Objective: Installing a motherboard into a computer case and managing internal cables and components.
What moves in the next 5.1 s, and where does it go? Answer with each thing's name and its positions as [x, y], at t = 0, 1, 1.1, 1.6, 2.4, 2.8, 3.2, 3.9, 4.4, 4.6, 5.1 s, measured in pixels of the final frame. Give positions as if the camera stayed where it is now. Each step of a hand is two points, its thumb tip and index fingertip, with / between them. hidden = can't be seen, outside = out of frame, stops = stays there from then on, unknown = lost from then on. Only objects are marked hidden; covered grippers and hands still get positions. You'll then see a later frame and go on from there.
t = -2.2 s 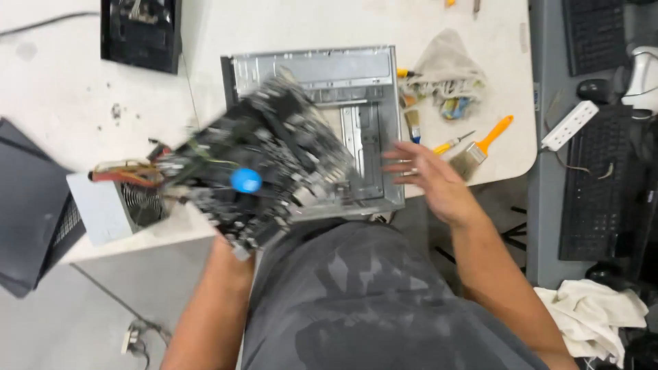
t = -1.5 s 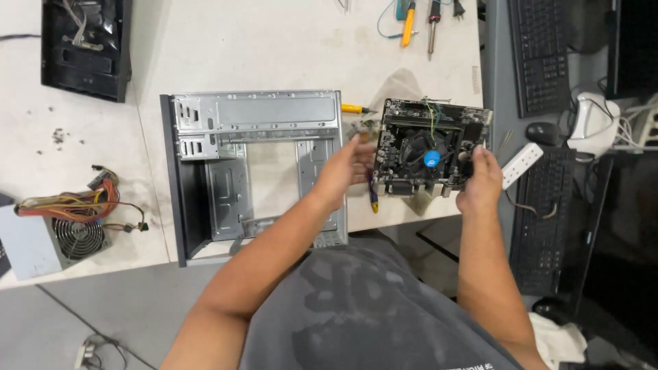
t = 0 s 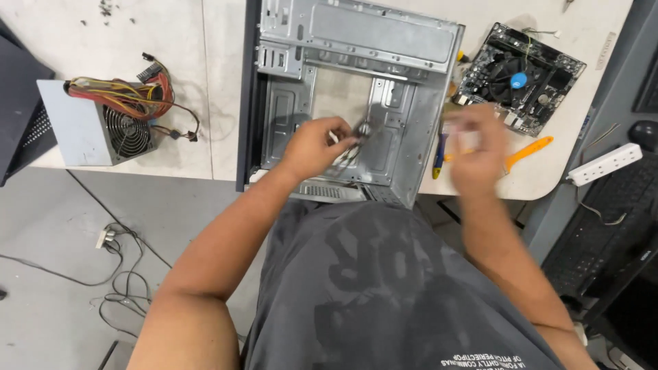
thin metal I/O shield plate: [353, 144] [319, 169] [308, 156] [309, 167] [309, 175] [308, 176] [305, 179] [308, 184] [309, 181] [308, 178] [318, 176]
left hand: [352, 144]/[349, 143] [295, 200]/[296, 194] [293, 198]/[298, 194] [292, 192]/[280, 181] [286, 181]/[292, 172] [288, 185]/[293, 175] [291, 182]/[294, 176] [292, 188]/[291, 184] [299, 187]/[298, 184] [299, 187]/[298, 186] [297, 183]/[296, 177]
right hand: [470, 112]/[471, 105] [319, 164]/[310, 158] [323, 158]/[306, 156] [333, 164]/[325, 160] [330, 178]/[320, 175] [332, 178]/[316, 178] [327, 184]/[318, 181] [328, 188]/[322, 188] [334, 188]/[320, 189] [332, 190]/[320, 192] [336, 184]/[339, 184]

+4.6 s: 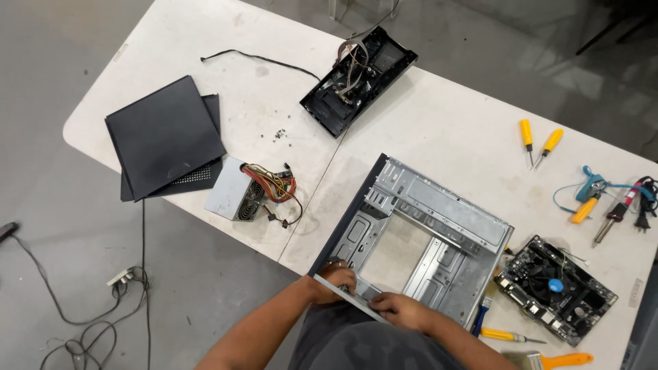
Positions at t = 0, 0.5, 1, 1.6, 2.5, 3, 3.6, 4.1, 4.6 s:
thin metal I/O shield plate: [362, 293] [367, 296] [371, 297] [373, 294] [381, 291] [387, 294] hidden hidden hidden
yellow-handled screwdriver: [508, 336] [508, 336] [508, 336] [508, 336] [508, 336] [498, 332] [498, 333] [516, 335] [425, 298]
left hand: [351, 298]/[351, 296] [346, 295]/[348, 289] [350, 297]/[356, 290] [350, 287]/[356, 283] [347, 278]/[362, 287] [354, 292]/[367, 277] [406, 344]/[414, 313] [407, 333]/[392, 311] [397, 327]/[388, 313]
right hand: [380, 311]/[367, 310] [383, 309]/[383, 311] [387, 308]/[407, 321] [397, 308]/[401, 319] [397, 303]/[400, 316] [515, 314]/[512, 317] [495, 314]/[497, 320] [517, 341]/[521, 330] [459, 305]/[447, 283]

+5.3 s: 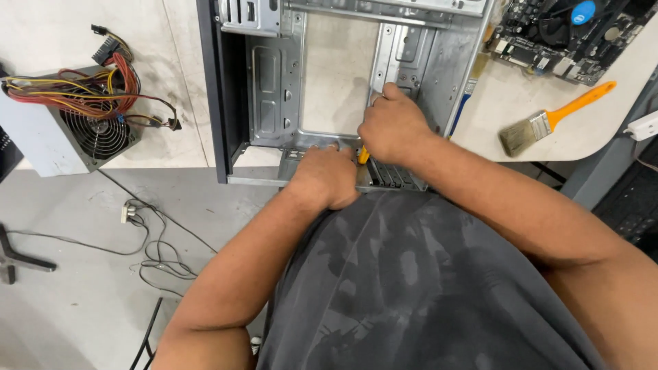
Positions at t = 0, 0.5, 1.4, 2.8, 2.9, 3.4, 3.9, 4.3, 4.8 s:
yellow-handled screwdriver: [364, 153] [366, 117] [356, 148] [343, 123] [340, 145] [335, 147] [337, 145] [327, 135] [317, 115]
left hand: [347, 187]/[342, 178] [357, 190]/[344, 179] [348, 184]/[345, 177] [281, 163]/[308, 156] [260, 164]/[308, 153] [282, 159]/[304, 157] [298, 171]/[301, 167] [283, 161]/[296, 155] [256, 162]/[277, 150]
right hand: [373, 129]/[380, 133] [389, 116]/[394, 118] [372, 132]/[373, 136] [348, 128]/[350, 117] [345, 137]/[348, 127] [342, 143]/[345, 136] [344, 142]/[346, 135] [334, 133]/[334, 124] [331, 135]/[333, 119]

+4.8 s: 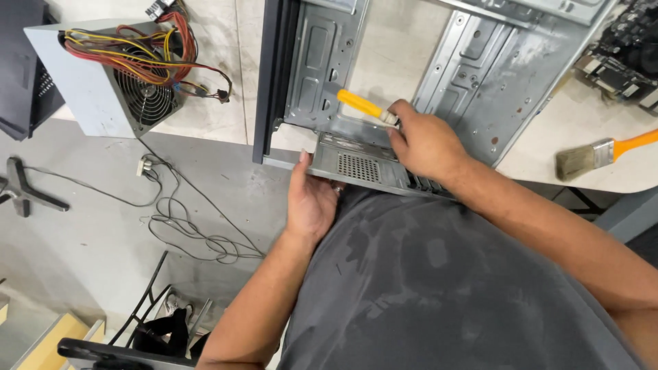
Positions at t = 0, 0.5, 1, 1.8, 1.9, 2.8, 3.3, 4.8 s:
yellow-handled screwdriver: [370, 108] [361, 116] [368, 97] [352, 126] [346, 134] [339, 124] [346, 102] [374, 134]
left hand: [309, 154]/[330, 143] [302, 149]/[321, 133] [302, 147]/[321, 134] [314, 155]/[319, 141] [313, 154]/[318, 139] [321, 167]/[328, 152] [318, 166]/[327, 149] [325, 171]/[333, 157]
right hand: [388, 136]/[391, 118] [391, 131]/[399, 132] [386, 132]/[394, 139] [374, 144]/[377, 127] [368, 140]/[369, 126] [348, 122]/[352, 102] [354, 106]/[364, 90] [383, 132]/[392, 117]

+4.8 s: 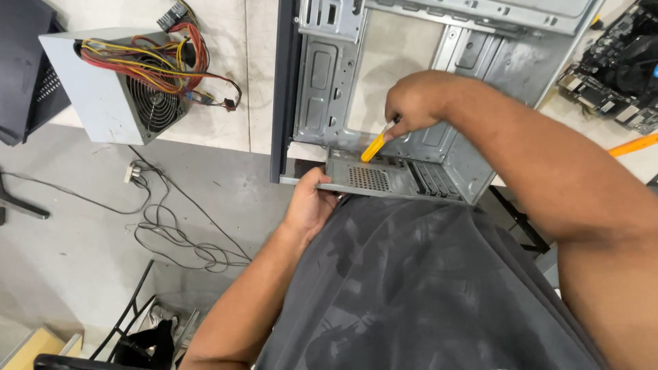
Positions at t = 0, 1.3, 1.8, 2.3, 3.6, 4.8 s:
black motherboard with CPU fan: [619, 70] [619, 70] [619, 70] [619, 70] [619, 70] [657, 73]
yellow-handled screwdriver: [378, 143] [408, 120] [413, 136] [396, 133] [530, 136] [529, 129]
left hand: [331, 178]/[338, 165] [329, 179]/[346, 154] [328, 175]/[343, 152] [330, 175]/[347, 153] [338, 175]/[371, 152] [468, 234]/[471, 235]
right hand: [387, 141]/[395, 126] [419, 120]/[438, 108] [419, 134]/[443, 120] [403, 131]/[421, 118] [522, 161]/[532, 151] outside

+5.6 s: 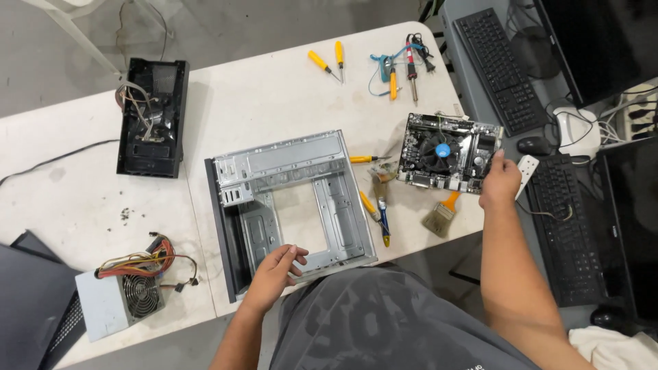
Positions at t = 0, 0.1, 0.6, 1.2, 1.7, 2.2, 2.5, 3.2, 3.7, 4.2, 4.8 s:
black motherboard with CPU fan: [449, 153] [454, 153] [389, 170] [289, 235] [294, 239] [304, 234] [304, 233] [307, 230] [309, 232] [310, 233] [306, 226]
left hand: [293, 248]/[308, 256] [293, 246]/[308, 254] [296, 208]/[319, 194] [223, 246]/[231, 243] [238, 232]/[252, 235] [250, 232]/[259, 240] [253, 228]/[264, 235] [265, 220]/[270, 233] [266, 221]/[266, 233] [264, 222]/[273, 227] [257, 222]/[268, 225]
right hand: [505, 150]/[496, 168] [505, 154]/[495, 171] [449, 147]/[437, 154] [322, 203]/[330, 187] [293, 224]/[310, 197] [308, 212]/[324, 208] [310, 210]/[326, 203] [318, 211]/[329, 200] [318, 215]/[330, 203] [315, 216]/[327, 203] [309, 212]/[323, 200]

